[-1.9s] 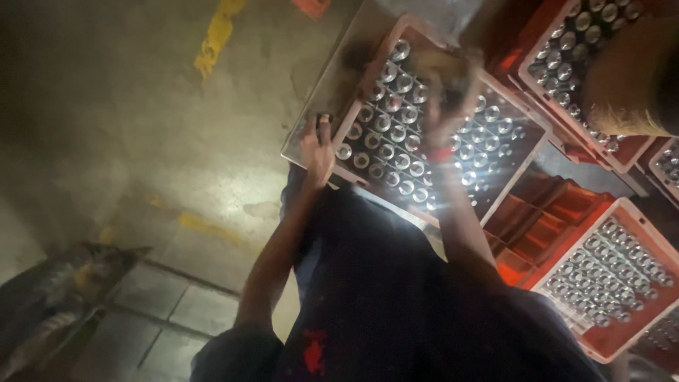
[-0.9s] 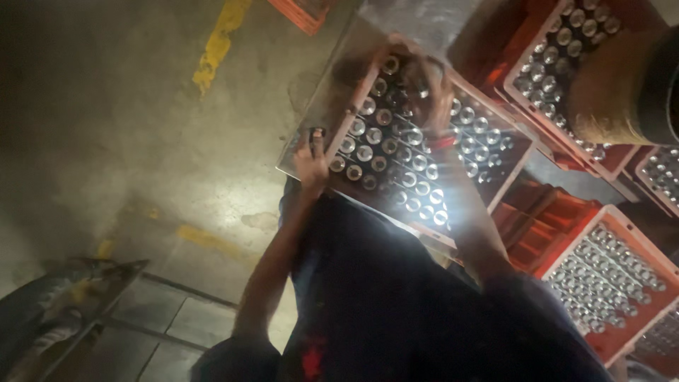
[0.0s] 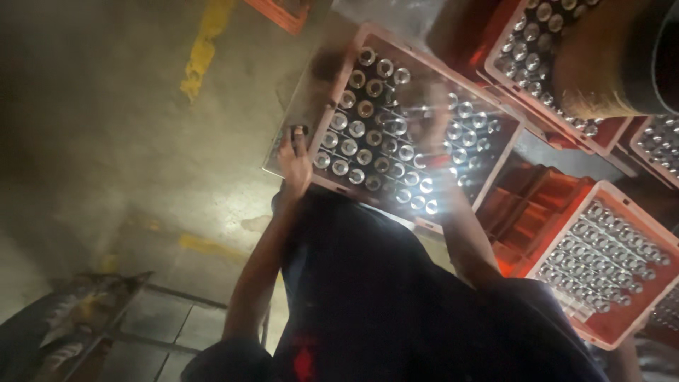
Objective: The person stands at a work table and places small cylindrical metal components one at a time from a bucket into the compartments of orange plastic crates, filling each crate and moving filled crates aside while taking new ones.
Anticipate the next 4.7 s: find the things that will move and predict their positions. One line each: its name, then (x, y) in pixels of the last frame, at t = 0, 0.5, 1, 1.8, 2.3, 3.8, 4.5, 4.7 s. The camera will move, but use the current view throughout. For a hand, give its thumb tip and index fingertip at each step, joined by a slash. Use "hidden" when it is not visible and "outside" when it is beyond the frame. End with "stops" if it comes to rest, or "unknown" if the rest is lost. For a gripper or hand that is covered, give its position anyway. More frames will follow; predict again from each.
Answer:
brownish hand brush: (418, 98) (413, 113) (424, 126) (397, 159) (402, 169) (446, 190) (423, 150) (450, 139)
left hand: (300, 128)/(297, 124) (297, 127)/(301, 126) (298, 127)/(300, 122) (301, 123)/(296, 118) (303, 120)/(301, 119) (285, 123)/(286, 119) (278, 122)/(282, 119) (279, 122)/(284, 120)
right hand: (433, 90)/(423, 71) (405, 114)/(412, 89) (419, 124)/(433, 103) (391, 164)/(408, 146) (391, 170)/(404, 156) (430, 198)/(454, 185) (419, 154)/(443, 132) (435, 144)/(468, 122)

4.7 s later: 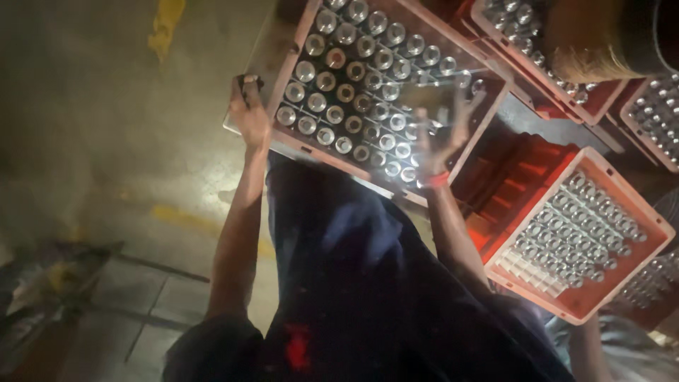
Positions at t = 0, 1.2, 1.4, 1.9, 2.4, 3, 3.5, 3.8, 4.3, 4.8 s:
brownish hand brush: (431, 102) (459, 71) (433, 47) (502, 67) (501, 77) (501, 95) (468, 103) (445, 122) (460, 143) (447, 163)
left hand: (247, 77)/(254, 76) (246, 81)/(251, 81) (243, 81)/(247, 80) (242, 82)/(246, 83) (238, 81)/(243, 82) (230, 79)/(238, 81) (230, 79)/(236, 80) (228, 80)/(234, 81) (229, 78)/(237, 80) (229, 74)/(236, 78)
right hand: (414, 107)/(451, 83) (435, 76)/(474, 47) (433, 42)/(473, 11) (509, 65)/(550, 50) (489, 81)/(541, 64) (476, 94)/(517, 81) (460, 106)/(494, 84) (437, 122)/(463, 105) (450, 144)/(486, 134) (435, 169)/(466, 154)

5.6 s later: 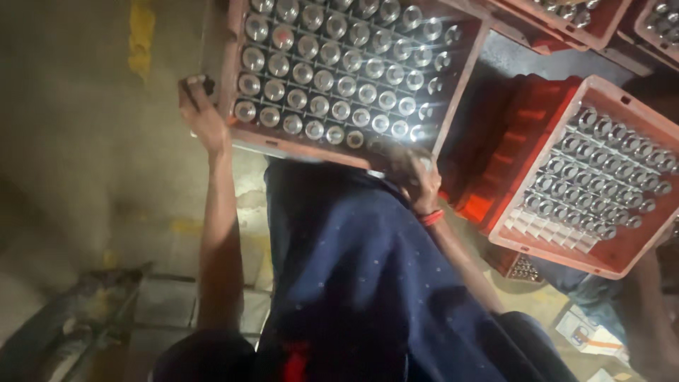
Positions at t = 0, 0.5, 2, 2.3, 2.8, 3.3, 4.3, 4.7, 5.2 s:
brownish hand brush: (405, 163) (457, 155) (518, 52) (492, 49) (498, 78) (464, 118) (404, 91) (422, 81) (423, 47)
left hand: (191, 78)/(203, 78) (178, 87)/(178, 83) (180, 99)/(191, 102) (178, 97)/(193, 98) (185, 97)/(197, 98) (203, 100)/(208, 99) (200, 98)/(205, 93) (204, 95)/(200, 84) (203, 93)/(205, 90)
right hand: (401, 173)/(412, 149) (444, 163)/(474, 149) (489, 58)/(534, 42) (472, 55)/(519, 35) (513, 75)/(559, 65) (493, 118)/(494, 107) (415, 104)/(420, 72) (419, 84)/(444, 53) (424, 56)/(461, 25)

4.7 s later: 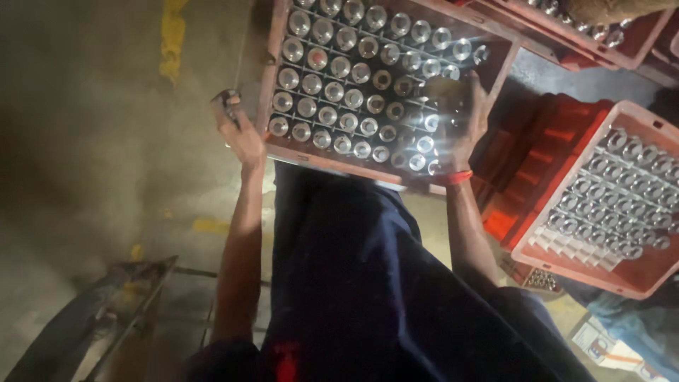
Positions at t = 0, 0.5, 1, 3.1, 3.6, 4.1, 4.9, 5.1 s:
brownish hand brush: (448, 95) (450, 64) (400, 122) outside hidden hidden hidden hidden
small metal cylinder: hidden hidden hidden (295, 1) (307, 0) (311, 1) outside outside
small metal cylinder: hidden hidden hidden (319, 10) (333, 10) (340, 5) (333, 3) (333, 3)
small metal cylinder: hidden hidden hidden (290, 29) hidden hidden (306, 28) (306, 23)
left hand: (235, 105)/(232, 94) (235, 103)/(236, 100) (246, 109)/(249, 104) (277, 59)/(269, 47) (316, 2)/outside (319, 5)/outside (313, 37)/(312, 14) (312, 32)/(305, 6)
right hand: (443, 98)/(471, 70) (450, 72)/(490, 44) (399, 143)/(424, 115) outside (326, 22)/outside (344, 10)/outside (341, 46)/(341, 27) (330, 38)/(328, 25)

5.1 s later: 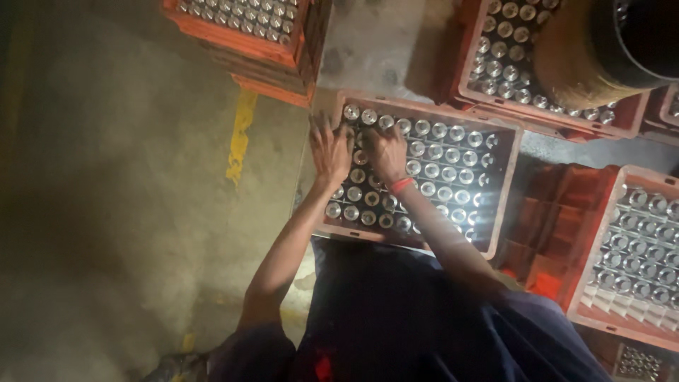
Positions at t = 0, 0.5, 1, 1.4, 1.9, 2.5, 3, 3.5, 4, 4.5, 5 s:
small metal cylinder with red mark: (361, 157) (361, 157) (361, 157) (361, 155) (397, 152) (361, 153) stops
small metal cylinder: (354, 194) (354, 194) (354, 194) (354, 194) (354, 194) (354, 194) (354, 194) (354, 194) (354, 192) (379, 186) (352, 195)
left hand: (350, 137)/(343, 120) (348, 130)/(341, 120) (347, 151)/(352, 133) (341, 154)/(337, 137) (334, 143)/(328, 132) (340, 174)/(340, 161) (338, 172)/(336, 157) (344, 178)/(336, 163) (336, 197)/(329, 179) (316, 181)/(324, 171) (326, 207)/(333, 194)
right hand: (365, 140)/(364, 131) (391, 127)/(390, 120) (371, 160)/(370, 135) (360, 160)/(359, 151) (398, 136)/(393, 136) (366, 179)/(361, 163) (353, 175)/(351, 171) (360, 184)/(372, 164) (357, 200)/(354, 190) (382, 181)/(381, 174) (357, 219)/(354, 197)

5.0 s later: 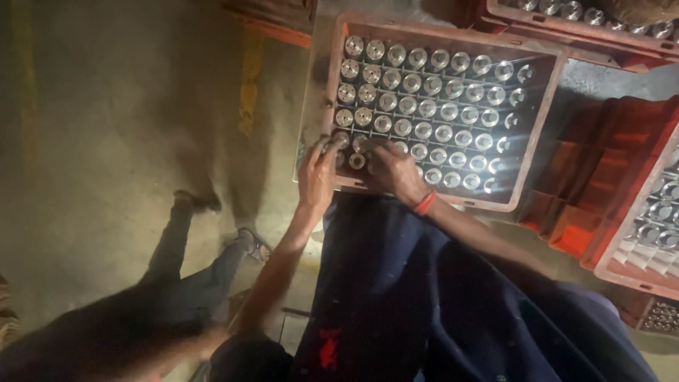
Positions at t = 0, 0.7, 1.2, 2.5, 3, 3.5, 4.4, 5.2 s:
small metal cylinder: (356, 161) (383, 157) (353, 165) (354, 162) (354, 162) (354, 162) (354, 162) hidden
small metal cylinder: (396, 54) (396, 54) (396, 54) (388, 66) (393, 55) stops
small metal cylinder: (418, 57) (418, 57) (418, 57) (424, 70) (415, 57) stops
small metal cylinder: (412, 83) (412, 83) (412, 83) (412, 83) (415, 80) (443, 83) (408, 82) (408, 82)
small metal cylinder: (407, 105) (407, 105) (407, 105) (407, 105) (407, 105) (407, 105) (422, 106) (404, 102)
left hand: (335, 157)/(342, 143) (322, 153)/(319, 146) (336, 170)/(345, 154) (394, 71)/(395, 49) (394, 82)/(386, 65) (392, 73)/(388, 61) (382, 91)/(377, 82) (383, 125)/(376, 113)
right hand: (368, 170)/(364, 146) (388, 150)/(384, 149) (366, 177)/(355, 160) (421, 81)/(431, 56) (404, 81)/(404, 73) (422, 84)/(434, 68) (445, 93)/(442, 86) (397, 133)/(399, 122)

